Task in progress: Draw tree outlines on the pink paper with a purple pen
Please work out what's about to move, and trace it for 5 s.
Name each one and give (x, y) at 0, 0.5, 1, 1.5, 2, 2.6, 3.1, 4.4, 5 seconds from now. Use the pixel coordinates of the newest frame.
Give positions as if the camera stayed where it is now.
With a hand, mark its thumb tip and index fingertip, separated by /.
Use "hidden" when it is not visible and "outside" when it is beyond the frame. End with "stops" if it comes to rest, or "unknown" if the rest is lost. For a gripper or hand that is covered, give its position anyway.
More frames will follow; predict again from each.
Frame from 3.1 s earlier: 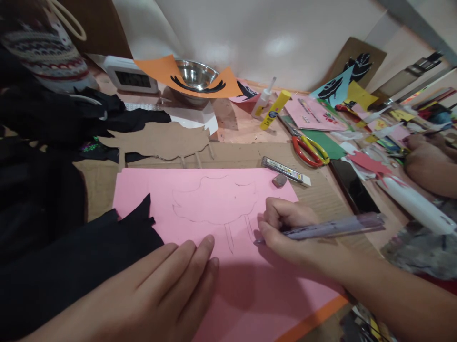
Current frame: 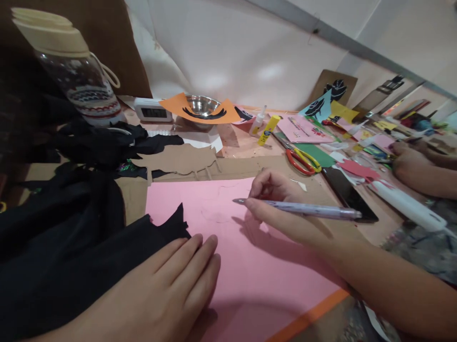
purple pen: (298, 208) (340, 189) (315, 201) (283, 221) (281, 221) (289, 209) (305, 203) (278, 215) (316, 196)
left hand: (226, 301)/(232, 254) (210, 303)/(220, 263) unknown
right hand: (236, 199)/(257, 197) (276, 168)/(302, 180) (248, 190)/(272, 194) (229, 214)/(247, 221) (228, 214)/(247, 221) (234, 203)/(257, 211) (246, 189)/(269, 198) (226, 211)/(246, 217) (251, 173)/(283, 188)

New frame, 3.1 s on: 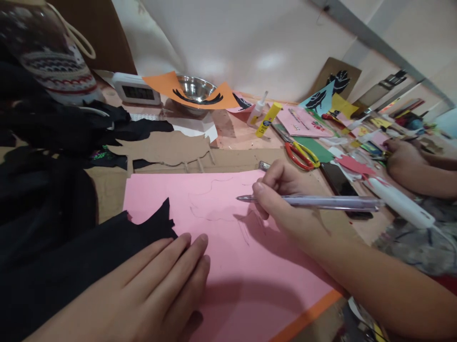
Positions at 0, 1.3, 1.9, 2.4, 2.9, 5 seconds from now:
purple pen: (311, 201) (277, 214) (325, 195) (281, 214) (279, 212) (422, 184)
left hand: (196, 299)/(207, 263) (213, 303)/(223, 255) unknown
right hand: (243, 183)/(268, 195) (219, 207)/(242, 215) (249, 166)/(285, 184) (220, 206)/(245, 214) (220, 206)/(242, 214) (324, 145)/(358, 172)

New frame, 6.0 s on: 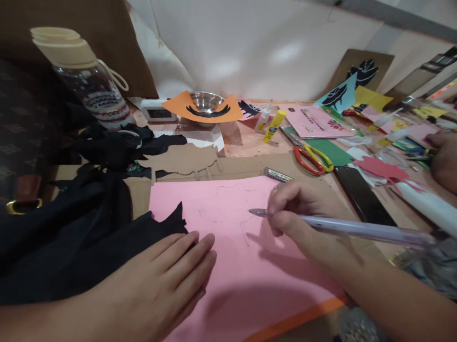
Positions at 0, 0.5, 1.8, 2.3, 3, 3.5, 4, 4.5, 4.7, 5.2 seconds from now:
purple pen: (339, 226) (269, 222) (279, 224) (267, 218) (268, 218) (269, 220) (274, 226) (276, 230) (276, 230) (282, 229)
left hand: (198, 290)/(215, 268) (188, 276)/(215, 257) (187, 284)/(212, 264) (187, 286)/(212, 264) (189, 284)/(210, 265) (183, 287)/(212, 263) (181, 287)/(211, 264) (179, 287)/(210, 261) (182, 285)/(212, 263) (177, 286)/(209, 261)
right hand: (255, 209)/(277, 214) (223, 216)/(243, 220) (227, 218)/(248, 224) (221, 211)/(241, 217) (222, 210)/(242, 218) (223, 214)/(243, 221) (225, 222)/(247, 227) (226, 228)/(247, 232) (228, 231)/(248, 234) (231, 226)/(251, 232)

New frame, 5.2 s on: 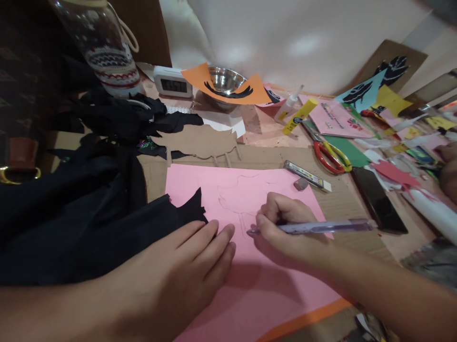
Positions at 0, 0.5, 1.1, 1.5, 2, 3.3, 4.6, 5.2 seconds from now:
purple pen: (313, 227) (308, 227) (357, 200) (331, 206) (301, 263) (325, 192) (334, 180) (318, 174)
small gray eraser: (301, 183) (301, 183) (301, 183) (296, 190) (268, 245) (294, 167) (295, 163) hidden
left hand: (192, 274)/(225, 251) (197, 270)/(227, 250) (212, 277)/(234, 257) (235, 290)/(245, 264) (214, 280)/(236, 260) (204, 285)/(235, 268) (224, 270)/(231, 247) (232, 271)/(234, 246)
right hand: (251, 218)/(275, 227) (251, 219)/(275, 227) (301, 177)/(298, 179) (298, 192)/(290, 192) (277, 242)/(263, 244) (292, 174)/(284, 169) (299, 162)/(292, 161) (306, 165)/(299, 160)

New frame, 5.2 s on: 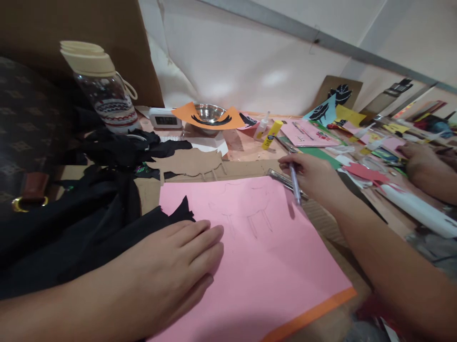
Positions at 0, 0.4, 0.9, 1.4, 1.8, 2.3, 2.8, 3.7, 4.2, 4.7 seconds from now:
purple pen: (294, 180) (255, 261) (275, 264) (281, 265) (275, 263) (277, 255) (262, 247) (265, 241) (292, 191) (300, 185)
left hand: (220, 271)/(224, 252) (219, 274)/(229, 247) (211, 278)/(226, 247) (212, 282)/(227, 247) (211, 277)/(226, 247) (205, 291)/(223, 251) (201, 280)/(225, 244) (198, 282)/(226, 249) (213, 259)/(227, 248) (211, 265)/(225, 244)
right hand: (283, 173)/(277, 170) (241, 238)/(233, 251) (256, 235)/(237, 251) (252, 233)/(238, 247) (247, 228)/(233, 240) (244, 230)/(232, 239) (238, 225)/(230, 234) (236, 216)/(230, 225) (267, 175)/(263, 172) (268, 170)/(265, 185)

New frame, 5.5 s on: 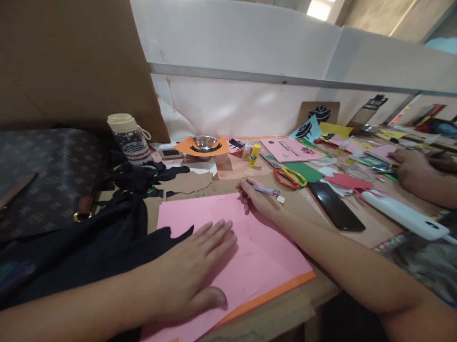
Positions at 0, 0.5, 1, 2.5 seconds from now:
purple pen: (262, 189) (267, 192) (286, 186) (252, 224)
left hand: (228, 321)/(247, 267) (203, 276)/(215, 252) (202, 271)/(214, 251) (188, 267)/(208, 254)
right hand: (238, 181)/(240, 189) (241, 180)/(240, 191) (261, 169)/(256, 176) (219, 222)/(235, 226)

